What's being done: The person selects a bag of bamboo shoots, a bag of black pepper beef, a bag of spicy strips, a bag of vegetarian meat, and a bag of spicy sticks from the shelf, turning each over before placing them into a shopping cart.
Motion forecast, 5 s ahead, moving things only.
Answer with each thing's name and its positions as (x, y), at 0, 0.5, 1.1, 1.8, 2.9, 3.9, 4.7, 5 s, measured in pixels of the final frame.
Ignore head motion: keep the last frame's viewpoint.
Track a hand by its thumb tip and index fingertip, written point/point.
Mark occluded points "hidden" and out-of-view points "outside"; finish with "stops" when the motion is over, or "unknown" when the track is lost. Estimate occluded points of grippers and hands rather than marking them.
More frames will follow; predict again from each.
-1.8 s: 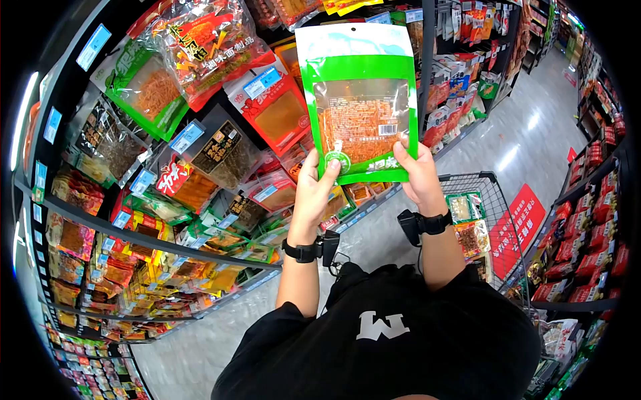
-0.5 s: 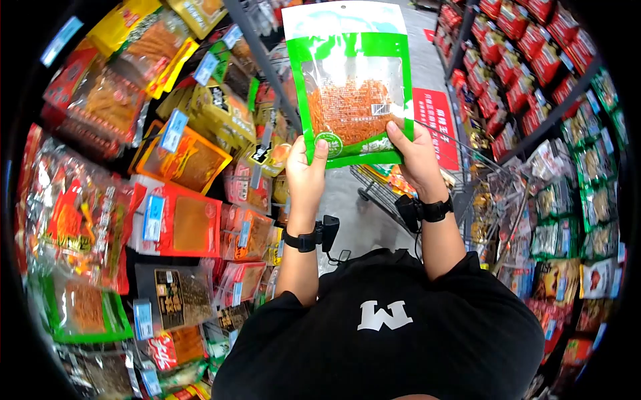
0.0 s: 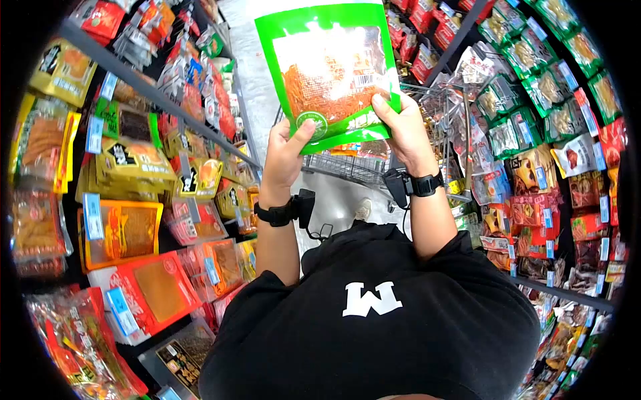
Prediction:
green bag of spicy strips: (330, 70) (395, 25) (388, 47) (349, 113) (347, 116) (327, 120) stops
gray wire shopping cart: (386, 145) (386, 145) (386, 145) (386, 145) (386, 145) (365, 79) (311, 138) (304, 129)
left hand: (309, 119)/(316, 108) (392, 70)/(384, 51) (367, 62)/(363, 58) (338, 125)/(339, 128) (324, 124)/(325, 126) (296, 265)/(298, 271) (308, 291)/(311, 294) (323, 289)/(328, 291)
right hand: (373, 96)/(365, 85) (383, 68)/(384, 44) (401, 64)/(392, 65) (353, 137)/(355, 139) (356, 142)/(363, 140) (369, 173)/(365, 170) (363, 163)/(361, 162) (352, 153)/(351, 151)

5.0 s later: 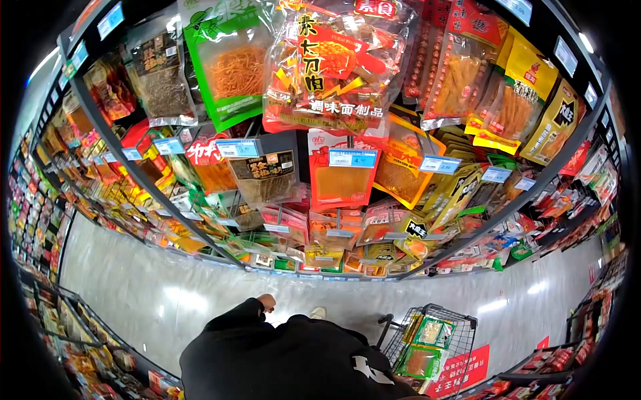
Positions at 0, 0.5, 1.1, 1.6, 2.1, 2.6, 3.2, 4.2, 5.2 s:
red and clear bag of vegetarian meat: (335, 62) (335, 62) (335, 62) (335, 62) (343, 47) (345, 92) (381, 220) (405, 229) (402, 221)
gray wire shopping cart: (426, 355) (438, 343) (432, 365) stops
left hand: (274, 305)/(269, 308) (278, 333)/(276, 333) (259, 269)/(260, 266) (245, 170)/(236, 145) (288, 119)/(278, 98) (277, 189)/(263, 152) (321, 239)/(330, 222) (359, 257)/(360, 236) (351, 256)/(351, 227)
right hand: (383, 374)/(385, 373) (394, 377)/(398, 375) (424, 311)/(428, 302) (400, 155)/(415, 123) (372, 115)/(391, 96) (391, 187)/(418, 155) (425, 267)/(430, 239) (438, 272)/(441, 245) (430, 268)/(437, 241)

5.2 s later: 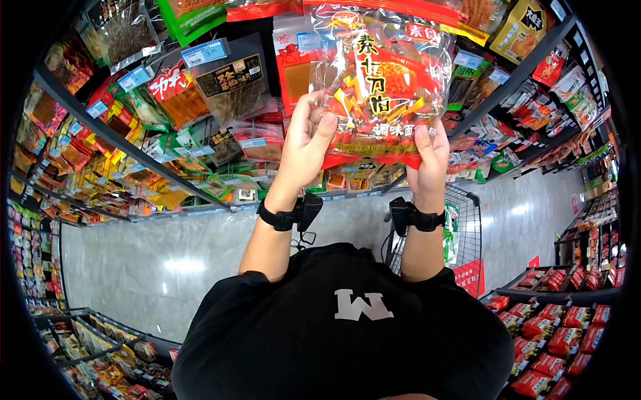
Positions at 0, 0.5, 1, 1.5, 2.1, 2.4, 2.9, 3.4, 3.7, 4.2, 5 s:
red and clear bag of vegetarian meat: (381, 84) (352, 91) (408, 117) (522, 168) (552, 259) (550, 261) (548, 245) (551, 259) (551, 264) (542, 262) (518, 227)
left hand: (336, 111)/(330, 91) (306, 104)/(320, 95) (371, 121)/(375, 105) (495, 183)/(493, 154) (519, 263)/(530, 251) (528, 238)/(527, 233) (530, 234)/(529, 233) (532, 248)/(531, 251) (530, 252)/(529, 257) (520, 249)/(518, 253) (480, 229)/(482, 228)
right hand: (421, 123)/(420, 100) (407, 125)/(406, 109) (464, 163)/(448, 142) (521, 209)/(519, 200) (536, 271)/(538, 260) (534, 285)/(530, 271) (529, 277)/(525, 270) (531, 293)/(526, 286) (527, 298)/(524, 292) (515, 293)/(510, 286) (476, 244)/(474, 244)

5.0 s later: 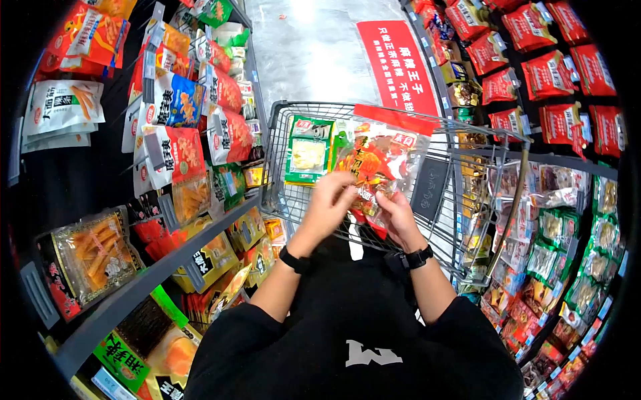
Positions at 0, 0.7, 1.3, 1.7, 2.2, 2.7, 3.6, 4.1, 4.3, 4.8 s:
red and clear bag of vegetarian meat: (381, 165) (312, 145) (301, 136) stops
gray wire shopping cart: (391, 185) (391, 185) (391, 185) (386, 160) (379, 131) (369, 99) (376, 153) outside stops
left hand: (353, 192)/(349, 176) (303, 162)/(285, 149) (304, 166)/(299, 161) (289, 202)/(285, 202) (283, 199)/(281, 186) (291, 263)/(294, 267) (360, 301)/(363, 304) (299, 386)/(296, 382) outside outside
right hand: (379, 189)/(375, 177) (324, 169)/(327, 164) (335, 169)/(342, 160) (386, 224)/(391, 217) (403, 196)/(405, 193) (397, 156)/(402, 159) (399, 158)/(393, 152) (262, 284)/(250, 284) (218, 387)/(210, 385) outside

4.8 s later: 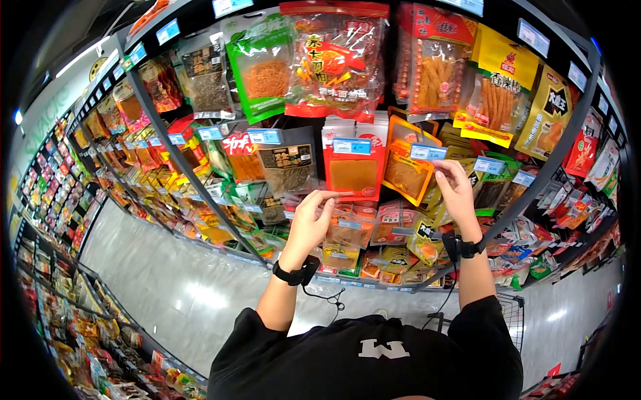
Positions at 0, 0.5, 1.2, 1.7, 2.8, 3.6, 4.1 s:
red-topped bag of spicy sticks: (438, 65) (438, 65) (438, 65) (438, 63) (467, 76) (456, 115) (475, 150)
left hand: (333, 200)/(336, 194) (316, 220)/(318, 215) (386, 182)/(390, 175) (434, 109)/(411, 81) (453, 111)/(445, 103) (432, 149)/(435, 141) (446, 175)/(450, 171)
right hand: (439, 171)/(436, 163) (421, 175)/(418, 166) (466, 158)/(465, 146) (454, 125)/(457, 104) (493, 122)/(490, 107) (470, 161)/(470, 149) (489, 183)/(478, 178)

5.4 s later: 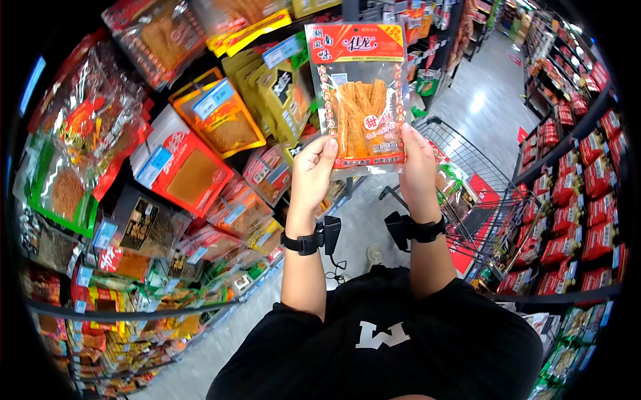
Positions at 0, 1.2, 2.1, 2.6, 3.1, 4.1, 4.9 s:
red-topped bag of spicy sticks: (361, 98) (502, 81) (510, 74) (497, 73) (499, 91) (512, 143) (471, 188)
left hand: (333, 139)/(341, 141) (497, 102)/(498, 106) (495, 95)/(496, 82) (483, 76)/(481, 76) (489, 95)/(488, 89) (505, 144)/(499, 132) (461, 193)/(458, 187)
right hand: (409, 124)/(389, 123) (525, 109)/(515, 104) (508, 87)/(507, 83) (500, 85)/(498, 82) (502, 101)/(501, 99) (514, 152)/(509, 149) (473, 194)/(470, 194)

